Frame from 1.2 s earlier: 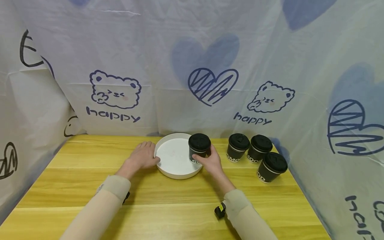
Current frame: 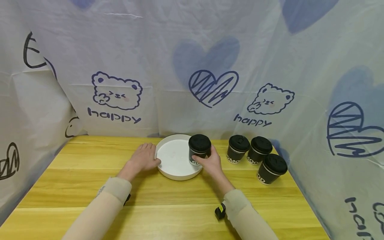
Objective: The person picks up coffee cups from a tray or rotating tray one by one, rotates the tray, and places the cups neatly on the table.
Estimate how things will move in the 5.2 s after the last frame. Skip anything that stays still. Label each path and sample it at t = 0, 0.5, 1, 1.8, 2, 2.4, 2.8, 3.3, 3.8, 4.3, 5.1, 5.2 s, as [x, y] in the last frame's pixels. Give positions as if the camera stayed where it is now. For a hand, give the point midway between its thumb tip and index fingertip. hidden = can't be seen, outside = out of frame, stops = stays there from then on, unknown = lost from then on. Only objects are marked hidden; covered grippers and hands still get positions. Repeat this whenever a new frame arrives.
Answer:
black lidded coffee cup: [199, 149] [200, 147] [206, 147] [218, 153] [220, 154] [225, 158] [231, 162] [239, 165] [245, 166] stops
right hand: [198, 148] [199, 146] [204, 146] [215, 151] [217, 153] [221, 157] [227, 159] [235, 162] [242, 164] [243, 165] [247, 166] [248, 167]

